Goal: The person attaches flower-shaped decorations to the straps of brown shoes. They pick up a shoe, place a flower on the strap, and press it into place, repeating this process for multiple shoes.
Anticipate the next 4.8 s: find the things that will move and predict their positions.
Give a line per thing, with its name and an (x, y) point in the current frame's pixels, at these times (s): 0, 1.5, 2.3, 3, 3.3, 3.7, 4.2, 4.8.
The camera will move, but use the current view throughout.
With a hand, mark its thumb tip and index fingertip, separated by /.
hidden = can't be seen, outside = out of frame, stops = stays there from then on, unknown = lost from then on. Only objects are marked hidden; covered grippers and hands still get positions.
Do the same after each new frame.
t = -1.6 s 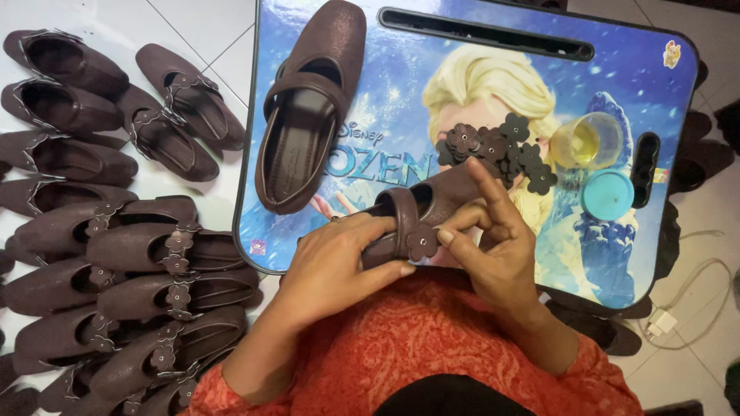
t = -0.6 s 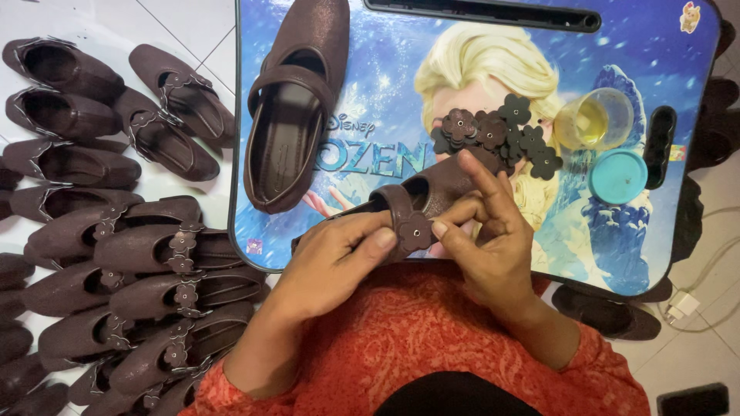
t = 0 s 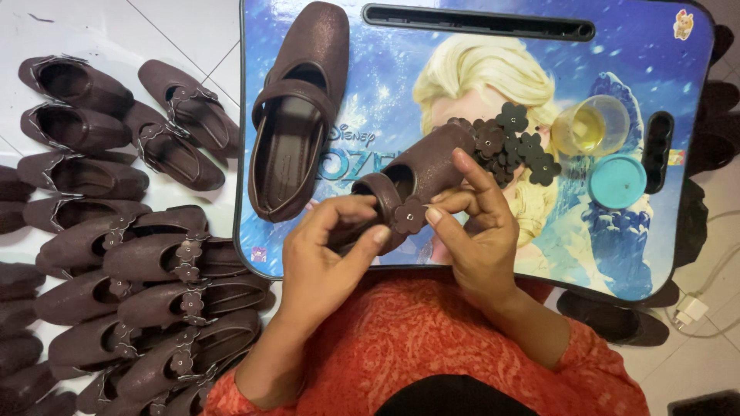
brown strap shoe: (395, 194) (388, 196) (386, 193) (391, 193) (392, 195) (400, 207) (426, 188) (421, 187)
brown flower decoration with stud: (409, 216) (396, 222) (393, 221) (396, 221) (397, 223) hidden hidden hidden
left hand: (385, 229)/(373, 211) (363, 206)/(365, 167) (392, 230)/(367, 162) (399, 232)/(371, 166) (401, 235)/(368, 166) (420, 256)/(414, 211) (413, 233)/(425, 197) (418, 238)/(423, 182)
right hand: (432, 215)/(458, 156) (418, 222)/(434, 153) (414, 221)/(427, 153) (413, 226)/(426, 160) (414, 228)/(427, 162) (453, 253)/(471, 187) (442, 242)/(497, 212) (430, 236)/(488, 174)

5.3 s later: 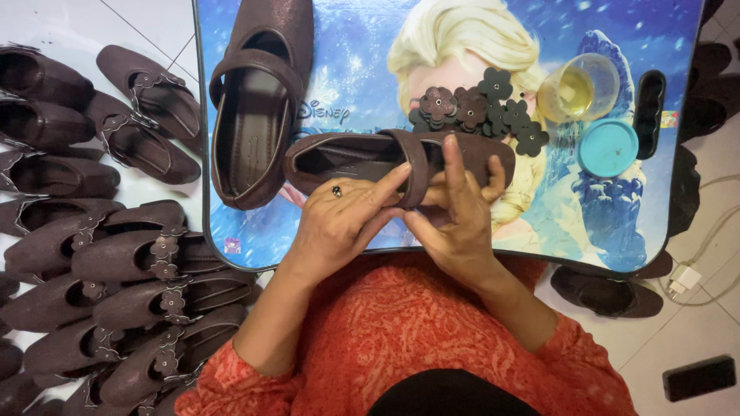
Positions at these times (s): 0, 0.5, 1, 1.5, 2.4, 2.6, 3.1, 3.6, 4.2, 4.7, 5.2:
brown strap shoe: (400, 165) (397, 168) (398, 168) (400, 166) (382, 161) (392, 186) (406, 188) stops
brown flower decoration with stud: (438, 103) (438, 103) (438, 103) (438, 103) (438, 103) (438, 103) (438, 103) (438, 103) (441, 106) (430, 80) (457, 156)
left hand: (400, 213)/(403, 163) (391, 232)/(397, 154) (400, 223)/(397, 148) (395, 212)/(394, 149) (379, 207)/(357, 189) (383, 229)/(367, 221) (361, 225)/(328, 195) (430, 109)/(427, 96) (436, 126)/(441, 90) (426, 83)/(431, 55) (439, 160)/(438, 107)
right hand: (400, 210)/(456, 138) (396, 218)/(456, 127) (428, 212)/(478, 133) (404, 214)/(481, 135) (414, 171)/(392, 108) (538, 120)/(573, 65) (524, 117)/(564, 85) (530, 109)/(568, 83) (533, 143)/(576, 120) (533, 153)/(575, 133) (633, 233)/(627, 197)

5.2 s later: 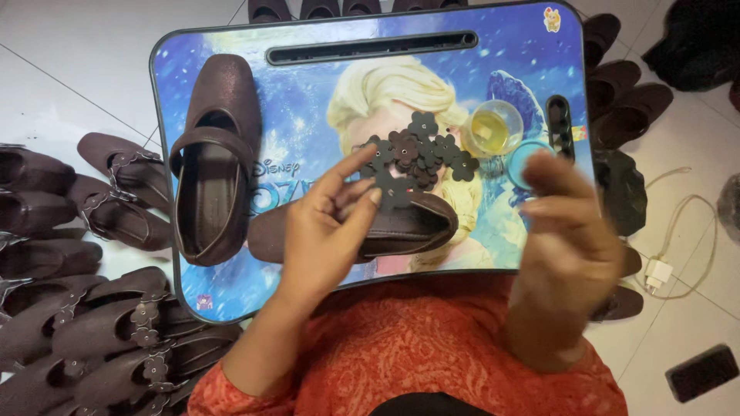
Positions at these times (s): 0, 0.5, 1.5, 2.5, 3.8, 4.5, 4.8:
brown flower decoration with stud: (392, 191) (402, 229) (364, 227) (348, 226) (374, 236) (376, 242) (373, 243)
left hand: (376, 197)/(369, 152) (383, 230)/(376, 172) (341, 225)/(328, 179) (329, 231)/(294, 176) (353, 242)/(315, 182) (359, 244)/(323, 185) (355, 241)/(317, 182)
right hand: (540, 237)/(524, 207) (429, 244)/(409, 224) (474, 163)/(502, 123) (466, 187)/(502, 153) (401, 263)/(381, 244) (407, 259)/(384, 238) (411, 269)/(388, 255)

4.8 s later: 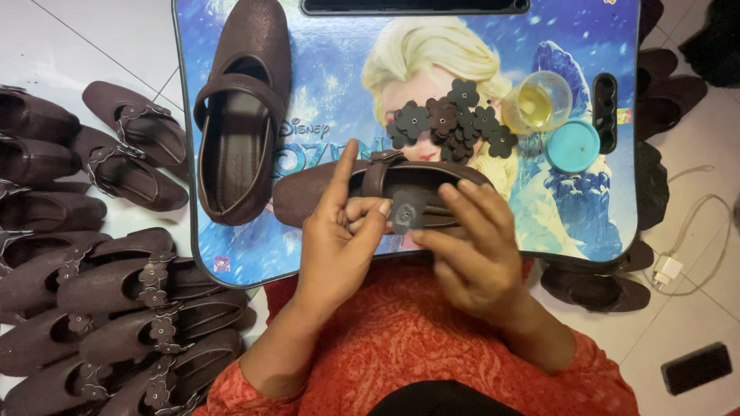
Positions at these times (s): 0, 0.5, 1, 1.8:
brown flower decoration with stud: (405, 214) (407, 230) stops
left hand: (387, 211)/(349, 146) (388, 223)/(364, 154) (374, 237)/(355, 212) (385, 249)/(381, 218)
right hand: (443, 244)/(423, 226) (429, 226)/(479, 207) (601, 216)/outside (426, 231)/(436, 138)

